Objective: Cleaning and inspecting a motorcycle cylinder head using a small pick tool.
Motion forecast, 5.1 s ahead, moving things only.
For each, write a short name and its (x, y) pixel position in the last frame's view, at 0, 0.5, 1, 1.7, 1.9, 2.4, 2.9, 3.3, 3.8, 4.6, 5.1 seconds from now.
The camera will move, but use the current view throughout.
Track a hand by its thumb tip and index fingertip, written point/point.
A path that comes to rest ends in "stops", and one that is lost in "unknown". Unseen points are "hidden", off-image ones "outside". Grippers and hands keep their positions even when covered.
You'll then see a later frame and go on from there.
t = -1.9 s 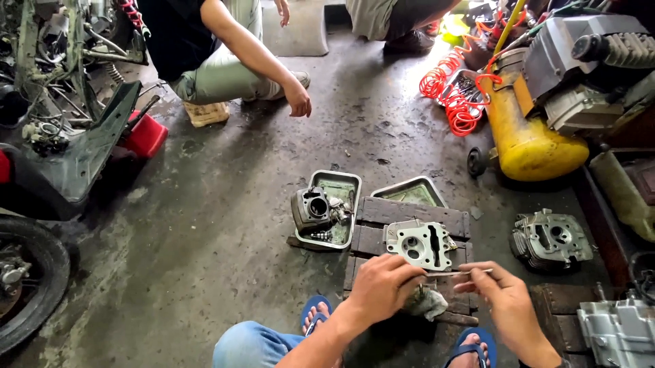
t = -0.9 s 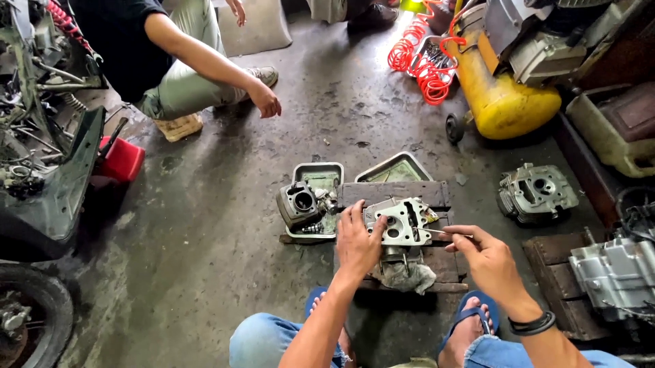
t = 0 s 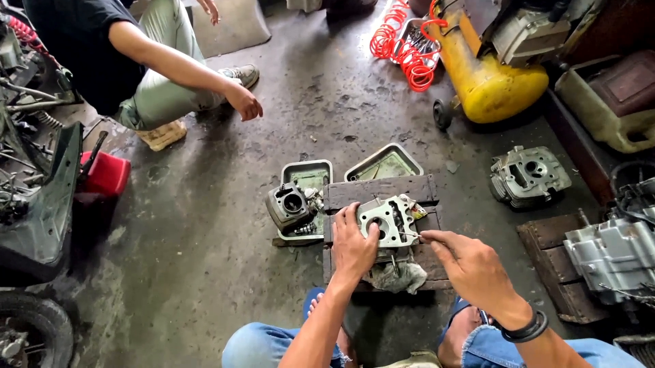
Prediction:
silver motorcycle cylinder head: (386, 225) (387, 225) (387, 224) (372, 222) stops
left hand: (374, 224)/(359, 205) (376, 221)/(358, 204) (373, 225)/(364, 203) (351, 214)/(350, 205) (349, 215)/(349, 206) stops
right hand: (434, 247)/(422, 234) (429, 251)/(419, 238) (425, 250)/(416, 241) (373, 233)/(376, 232) (367, 237)/(371, 237) (364, 237)/(367, 236) (362, 236)/(367, 237) (361, 243)/(361, 235) (360, 236)/(367, 238) (359, 240)/(361, 234) (364, 238)/(363, 231)

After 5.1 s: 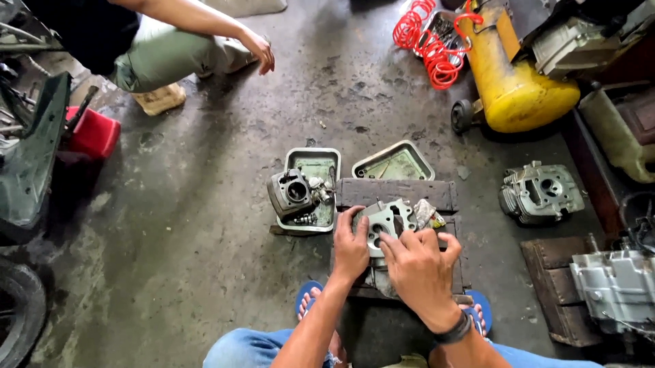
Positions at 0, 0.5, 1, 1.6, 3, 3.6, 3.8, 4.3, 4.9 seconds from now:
silver motorcycle cylinder head: (387, 224) (386, 223) (384, 222) (381, 223) (396, 220) stops
left hand: (363, 217)/(365, 210) (362, 216)/(364, 209) (361, 216)/(363, 209) (359, 217)/(361, 209) (373, 213)/(373, 205) stops
right hand: (383, 245)/(383, 237) (381, 250)/(381, 242) (378, 249)/(378, 240) (378, 254)/(379, 247) (392, 246)/(389, 241) (397, 245)/(396, 241) (393, 241)/(394, 236) (394, 241)/(390, 233) (395, 254)/(394, 247)

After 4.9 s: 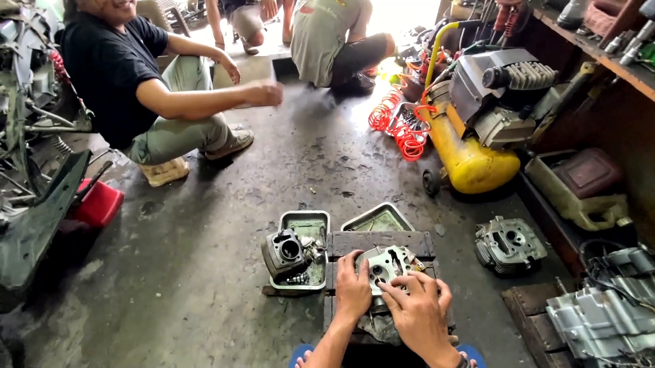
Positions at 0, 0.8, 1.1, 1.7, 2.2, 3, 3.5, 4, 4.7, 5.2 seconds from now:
silver motorcycle cylinder head: (385, 267) (381, 270) (378, 270) (373, 267) stops
left hand: (364, 259)/(363, 252) (359, 263)/(357, 254) (356, 262)/(357, 256) (351, 263)/(353, 257) stops
right hand: (384, 294)/(382, 289) (383, 288)/(382, 283) (382, 286)/(378, 286) (373, 289)/(370, 285) (371, 283)/(370, 283) (371, 286)/(368, 284) stops

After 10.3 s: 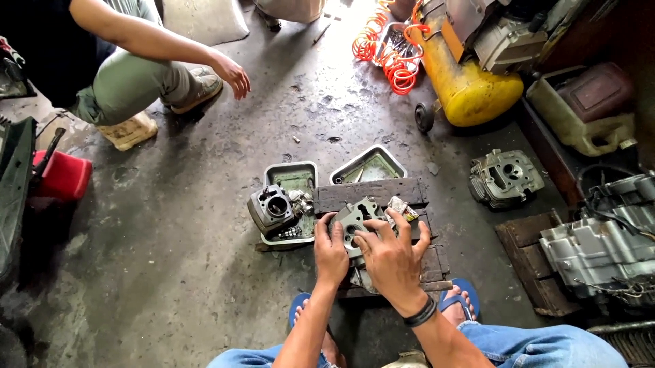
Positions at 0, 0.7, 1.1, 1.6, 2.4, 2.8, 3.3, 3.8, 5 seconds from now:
right hand: (357, 241)/(359, 236) (358, 241)/(360, 236) (357, 241)/(360, 238) (358, 239)/(361, 239) (356, 242)/(358, 240) (353, 245)/(357, 242) (351, 242)/(358, 242) (351, 253)/(354, 248) (354, 246)/(358, 242)

